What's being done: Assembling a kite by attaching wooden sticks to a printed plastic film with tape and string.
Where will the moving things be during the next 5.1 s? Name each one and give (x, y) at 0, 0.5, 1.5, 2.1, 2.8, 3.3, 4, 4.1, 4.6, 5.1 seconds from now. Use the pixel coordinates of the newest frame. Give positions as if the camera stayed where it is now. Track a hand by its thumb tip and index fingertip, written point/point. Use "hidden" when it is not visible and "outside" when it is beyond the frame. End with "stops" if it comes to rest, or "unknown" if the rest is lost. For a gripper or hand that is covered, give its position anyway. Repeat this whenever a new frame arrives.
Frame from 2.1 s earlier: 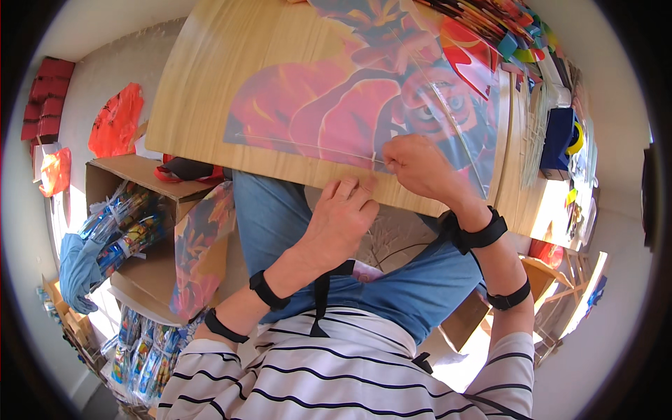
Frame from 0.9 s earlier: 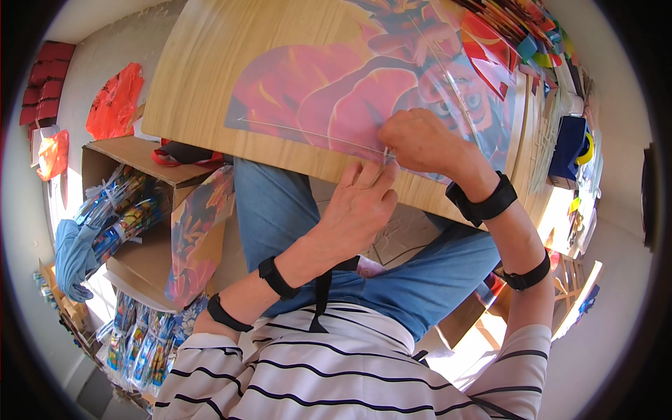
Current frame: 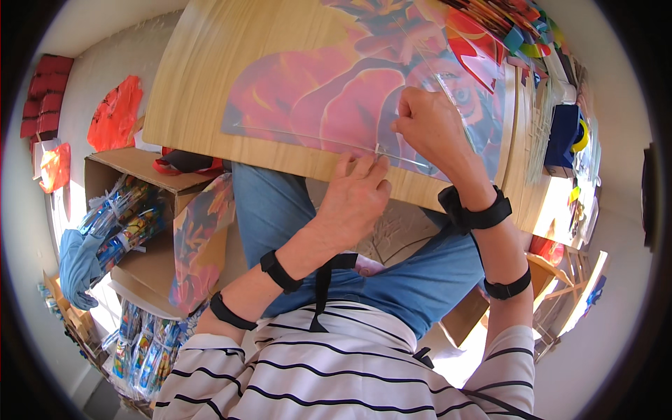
printed plastic kite film: (386, 94) (390, 96) (395, 79) stops
small clear plastic cup of white pieces: hidden hidden (559, 224) (559, 224) (559, 224) (559, 224) (508, 235) (511, 250) (532, 243) (579, 241)
left hand: (375, 206)/(378, 191) (373, 210)/(379, 190) (380, 216)/(387, 194) (389, 227)/(397, 209) (390, 228)/(399, 215) (392, 228)/(402, 215) (492, 238)/(509, 233) (486, 238)/(501, 236) (504, 233)/(516, 227) (441, 233)/(445, 227)
right hand: (403, 124)/(412, 124) (395, 143)/(395, 140) (508, 193)/(508, 195) (523, 181)/(527, 185) (535, 177)/(537, 176) (548, 171)/(553, 178) (498, 221)/(492, 217) (490, 227)/(483, 224) (507, 219)/(501, 220) (548, 230)/(540, 227)

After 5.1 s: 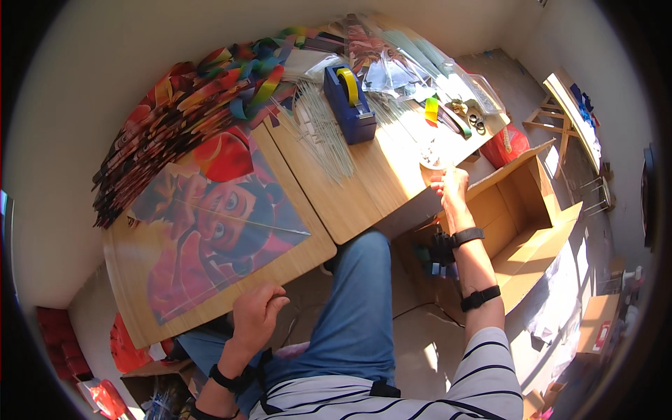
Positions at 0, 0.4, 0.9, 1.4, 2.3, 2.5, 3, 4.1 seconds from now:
printed plastic kite film: (205, 229) (205, 229) (205, 229) (205, 229) (205, 229) (205, 229) (205, 229) (207, 245)
strip of clear tape: hidden hidden hidden (370, 121) (373, 122) hidden hidden (220, 284)
left hand: (284, 301)/(281, 296) (287, 316)/(283, 306) (272, 326)/(267, 316) (272, 327)/(267, 317) (272, 327)/(267, 318) (266, 332)/(260, 322) (248, 346)/(238, 335) (246, 323)/(235, 315)
right hand: (444, 163)/(437, 171) (376, 116)/(377, 115) (368, 107)/(372, 112) (376, 123)/(376, 126) (370, 126)/(371, 125) (375, 140)/(375, 140) (231, 263)/(234, 261) (218, 273)/(220, 273)

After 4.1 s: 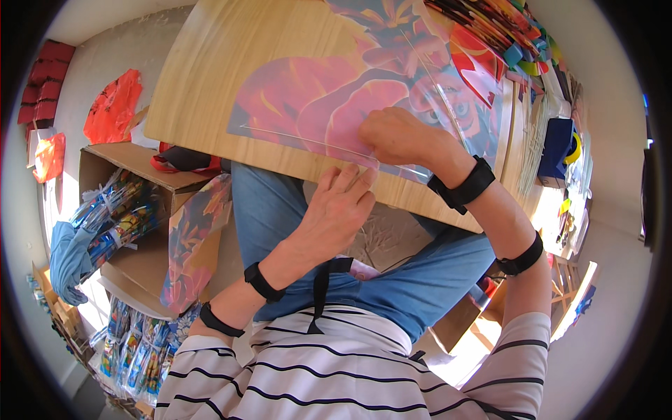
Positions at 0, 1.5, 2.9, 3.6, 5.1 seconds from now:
printed plastic kite film: (380, 100) (379, 100) (376, 84) (366, 79) (410, 34)
left hand: (360, 217)/(362, 201) (364, 209)/(368, 188) (318, 168)/(310, 140) (312, 123)/(280, 83) (316, 11)/outside
right hand: (380, 143)/(381, 143) (387, 142)/(396, 140) (402, 195)/(423, 173) (460, 89)/(475, 77) (490, 143)/(484, 144)

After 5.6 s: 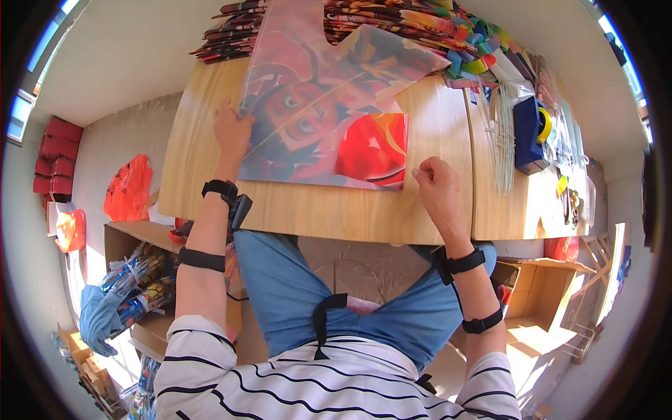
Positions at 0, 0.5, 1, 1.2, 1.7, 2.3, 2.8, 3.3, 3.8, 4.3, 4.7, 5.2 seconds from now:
printed plastic kite film: (320, 113) (322, 113) (324, 112) (332, 123) stops
small clear plastic cup of white pieces: hidden hidden hidden hidden (545, 228) (454, 253) (501, 226) (548, 219) (553, 221) stops
left hand: (252, 118)/(236, 102) (294, 179)/(275, 145) (284, 179)/(267, 145) (282, 183)/(269, 147) (298, 178)/(297, 144) (429, 250)/(436, 248) (484, 252)/(495, 235) unknown
right hand: (415, 174)/(420, 172) (352, 174)/(348, 159) (445, 178)/(447, 175) (449, 180)/(453, 177) (536, 224)/(541, 224) (435, 266)/(441, 260) (484, 243)/(489, 238) (538, 222)/(544, 220) (500, 187)/(501, 190) (490, 163)/(489, 162) (500, 170)/(498, 169) (502, 165)/(500, 164)

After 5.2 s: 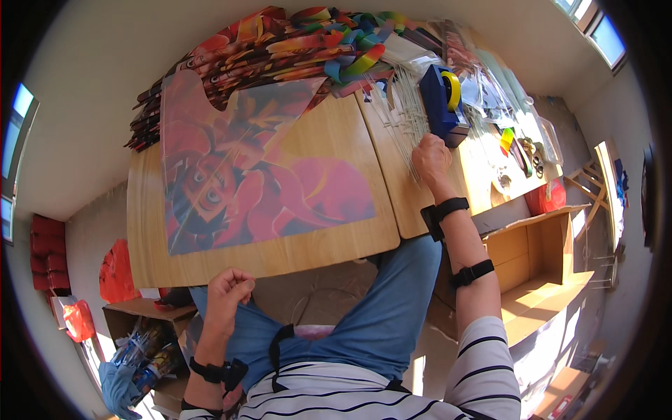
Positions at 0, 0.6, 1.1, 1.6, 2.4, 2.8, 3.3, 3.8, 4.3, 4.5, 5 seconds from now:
printed plastic kite film: (239, 176) (239, 176) (239, 176) (239, 176) (239, 176) (239, 176) (239, 176) (239, 176) (230, 187) (226, 190) (226, 190)
thin pale kite stick: (414, 131) (292, 205) (240, 230) (248, 259) (258, 224) (265, 227) (273, 233) (269, 231) (248, 239) (251, 240) (267, 240)
left hand: (251, 283)/(251, 282) (233, 276)/(231, 277) (239, 267)/(234, 264) (251, 261)/(249, 258) (247, 231)/(245, 227) (256, 232)/(252, 228) (265, 234)/(262, 233) (253, 234)/(249, 228) (205, 244)/(199, 236) (239, 245)/(236, 240) (259, 241)/(257, 240)
right hand: (421, 147)/(420, 147) (349, 220)/(347, 218) (306, 225)/(302, 225) (303, 258)/(297, 255) (316, 219)/(312, 218) (324, 218)/(320, 218) (330, 218)/(327, 218) (333, 216)/(332, 216) (329, 222)/(324, 221) (321, 226)/(318, 226) (327, 228)/(324, 228)

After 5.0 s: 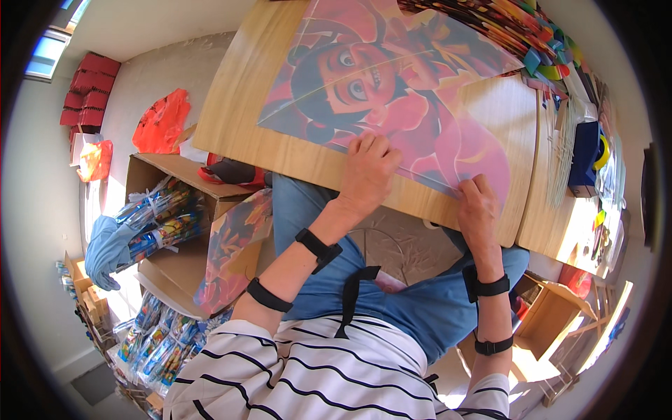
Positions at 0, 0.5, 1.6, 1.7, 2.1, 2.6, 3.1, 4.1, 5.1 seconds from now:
thin pale kite stick: (401, 168) (403, 171) (392, 163) (393, 163) (402, 166) (396, 164) (394, 163) (401, 166) (428, 178)
left hand: (394, 165)/(393, 163) (396, 164)/(397, 163) (374, 152)/(374, 148) (376, 153)/(376, 150) (401, 158)/(402, 157) (385, 154)/(386, 152) (379, 157)/(379, 155) (384, 160)/(385, 158) (370, 175)/(369, 172)

